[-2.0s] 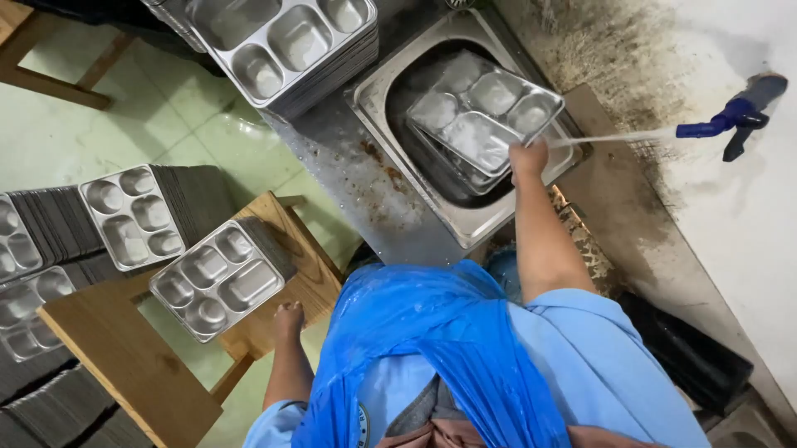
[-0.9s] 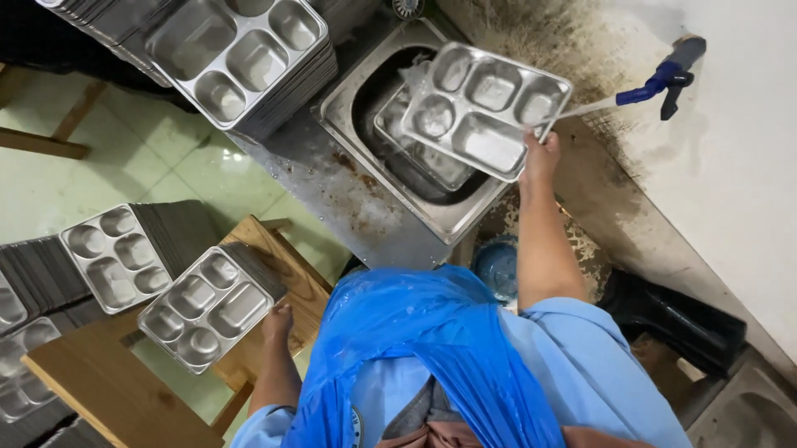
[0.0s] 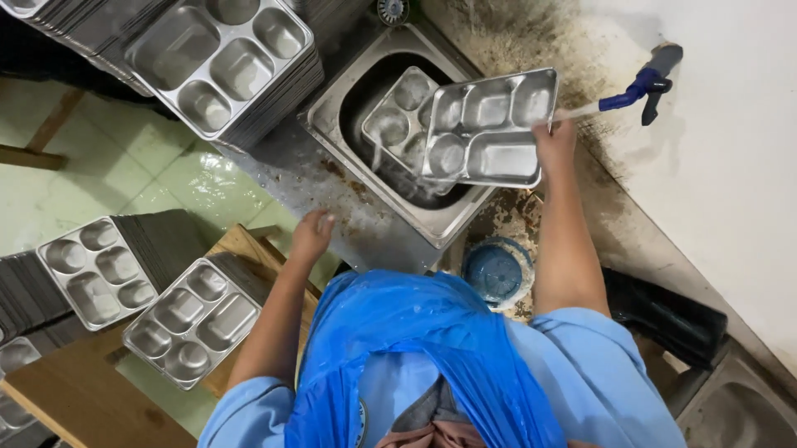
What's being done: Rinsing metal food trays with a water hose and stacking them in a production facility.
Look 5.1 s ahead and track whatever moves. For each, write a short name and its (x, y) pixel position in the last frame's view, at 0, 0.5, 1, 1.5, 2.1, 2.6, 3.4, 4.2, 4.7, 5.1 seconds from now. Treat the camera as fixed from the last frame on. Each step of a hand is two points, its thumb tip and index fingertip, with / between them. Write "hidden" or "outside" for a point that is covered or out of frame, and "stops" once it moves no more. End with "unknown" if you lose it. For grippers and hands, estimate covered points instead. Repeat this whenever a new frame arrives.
steel five-compartment food tray: (491, 128) (534, 140) (528, 136) (477, 122) (447, 124) (471, 161) (185, 326) (181, 346) (198, 301) (198, 301)
left hand: (331, 219)/(326, 212) (479, 124)/(478, 134) (471, 145)/(467, 137) (434, 148)/(433, 140) (404, 154)/(401, 147) (421, 161)/(422, 156) (216, 310)/(209, 303) (268, 310)/(259, 312) (295, 375)/(281, 378) (299, 373)/(286, 375)
right hand: (538, 125)/(550, 115) (536, 185)/(535, 191) (528, 173)/(531, 182) (534, 161)/(547, 139) (538, 123)/(533, 112) (546, 108)/(540, 98) (507, 123)/(509, 111) (508, 122)/(505, 124) (476, 145)/(488, 140) (471, 178)/(482, 170)

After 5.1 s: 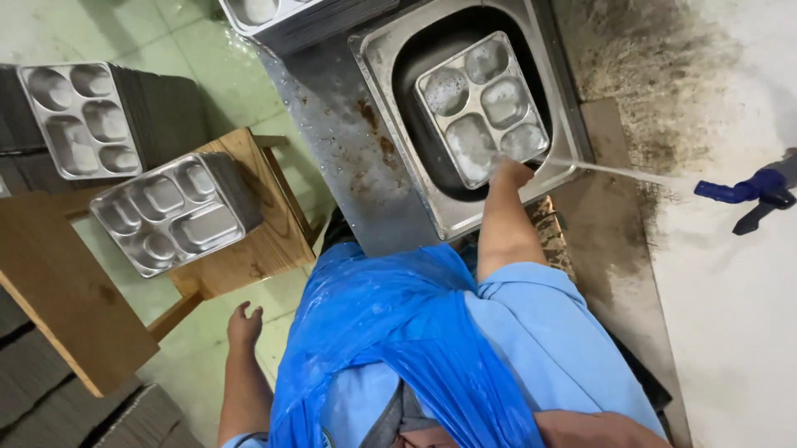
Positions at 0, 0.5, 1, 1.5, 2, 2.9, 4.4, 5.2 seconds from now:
steel five-compartment food tray: (482, 109) (496, 113) (594, 117) (628, 152) (637, 200) (668, 183) (562, 191) (556, 116)
left hand: (260, 304)/(247, 300) (261, 298)/(248, 292) (310, 164)/(313, 151) (359, 169)/(353, 135) (362, 172)/(355, 135) (395, 261)/(392, 266) (489, 144)/(482, 123) (458, 122)/(461, 108)
right hand: (505, 180)/(518, 176) (510, 160)/(523, 164) (587, 140)/(592, 169) (600, 200)/(596, 231) (615, 244)/(606, 269) (621, 252)/(616, 272) (573, 232)/(575, 241) (565, 167)/(562, 169)

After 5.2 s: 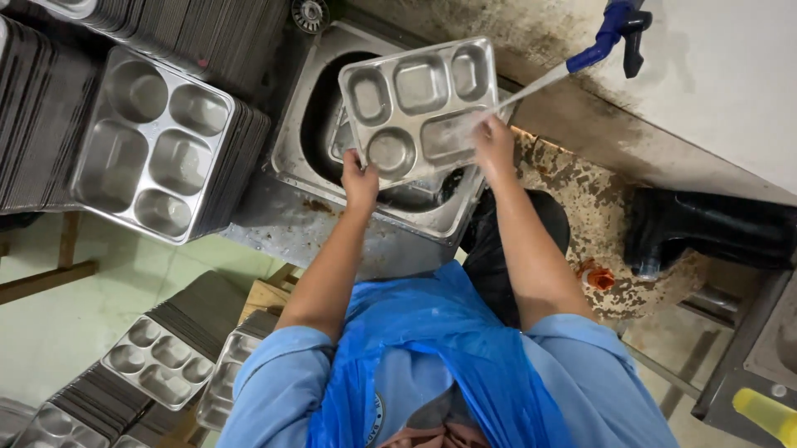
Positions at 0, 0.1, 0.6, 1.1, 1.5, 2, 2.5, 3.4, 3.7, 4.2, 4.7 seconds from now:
steel five-compartment food tray: (420, 112) (410, 123) (410, 150) (389, 129) (423, 133) (451, 128) (479, 140) (459, 173) (459, 167) (298, 285) (200, 447)
left hand: (371, 166)/(364, 154) (365, 177)/(358, 165) (358, 193)/(351, 182) (341, 180)/(335, 174) (391, 187)/(394, 187) (408, 170)/(412, 168) (408, 157)/(410, 153) (394, 163)/(393, 157) (403, 162)/(396, 154) (319, 282)/(319, 278) (278, 408)/(283, 411)
right hand: (476, 128)/(477, 130) (472, 112)/(471, 100) (478, 118)/(466, 108) (476, 100)/(469, 99) (475, 108)/(485, 89) (502, 135)/(513, 123) (548, 159)/(548, 157) (545, 182)/(538, 187) (546, 186)/(543, 196) (371, 276)/(366, 261) (351, 261)/(343, 254)

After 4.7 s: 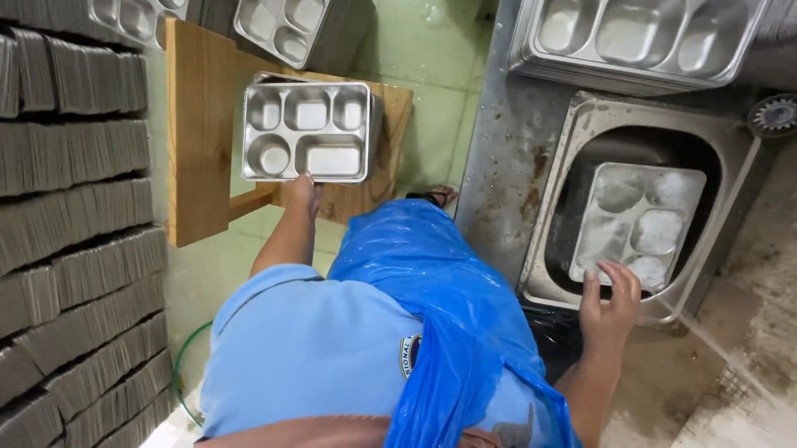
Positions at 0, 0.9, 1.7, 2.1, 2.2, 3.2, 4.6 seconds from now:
steel five-compartment food tray: (306, 132) (383, 140) stops
steel five-compartment food tray: (636, 228) (638, 219) (707, 240) (795, 329) (756, 328) (690, 310) (653, 269)
left hand: (318, 172)/(311, 175) (383, 180)/(366, 164) (644, 240)/(659, 221) (795, 287)/(748, 283) (749, 287)/(731, 290) (674, 264)/(671, 267) (653, 219)/(653, 220)
right hand: (594, 270)/(604, 263) (621, 267)/(623, 284) (703, 293)/(700, 302) (758, 356)/(740, 368) (743, 364)/(724, 372) (773, 391)/(768, 374) outside/(794, 363)

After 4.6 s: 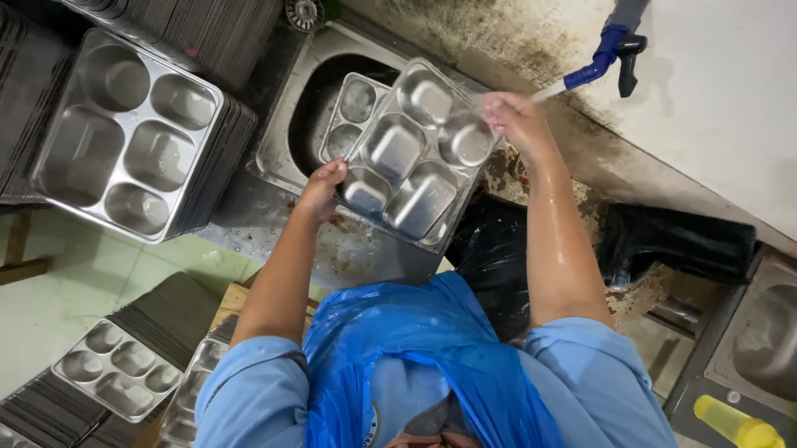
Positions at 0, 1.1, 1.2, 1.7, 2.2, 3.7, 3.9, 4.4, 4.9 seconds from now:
steel five-compartment food tray: (413, 152) (433, 132) (437, 135) (480, 144) (457, 153) (442, 150) (439, 147) (382, 177) (212, 391)
left hand: (344, 164)/(350, 159) (387, 156)/(378, 141) (390, 158)/(385, 144) (429, 139)/(426, 137) (394, 140)/(398, 145) (371, 156)/(386, 164) (368, 154)/(367, 154) (377, 249)/(388, 237) outside
right hand: (493, 105)/(484, 98) (446, 173)/(440, 168) (488, 131)/(483, 128) (509, 102)/(499, 90) (500, 104)/(490, 90) (503, 105)/(497, 96) (509, 103)/(502, 91) (484, 107)/(484, 98) (478, 147)/(470, 142)

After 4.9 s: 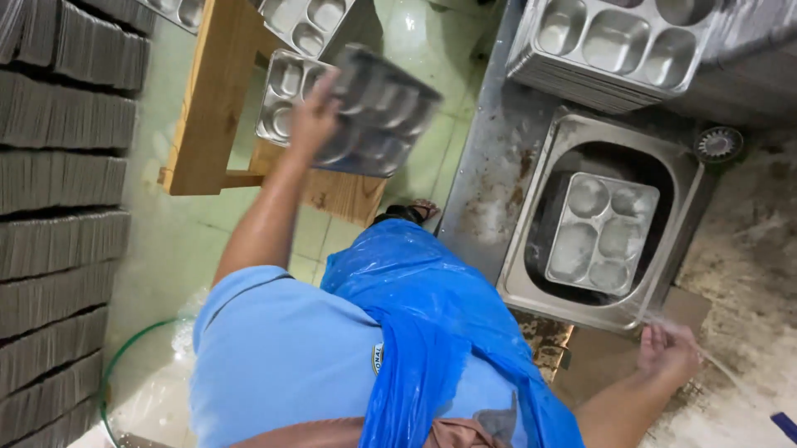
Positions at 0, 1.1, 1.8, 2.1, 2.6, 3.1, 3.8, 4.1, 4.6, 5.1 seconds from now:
steel five-compartment food tray: (371, 112) (322, 112) stops
steel five-compartment food tray: (601, 233) (601, 233) (601, 233) (601, 233) (601, 233) (621, 233) (668, 237) (683, 299) (701, 300) (704, 281)
left hand: (336, 105)/(335, 74) (357, 202)/(350, 187) (358, 230)/(348, 217) (356, 223)/(347, 209) (340, 229)/(329, 216) (357, 203)/(349, 191) (487, 156)/(492, 146) (478, 208)/(487, 196) (536, 238)/(546, 225) (658, 238)/(639, 215)
right hand: (669, 332)/(673, 325) (622, 290)/(627, 292) (582, 282)/(582, 289) (606, 281)/(604, 285) (583, 279)/(582, 292) (599, 272)/(590, 287) (663, 279)/(670, 291) (699, 332)/(691, 347) (698, 350)/(696, 358) (705, 347)/(691, 352)

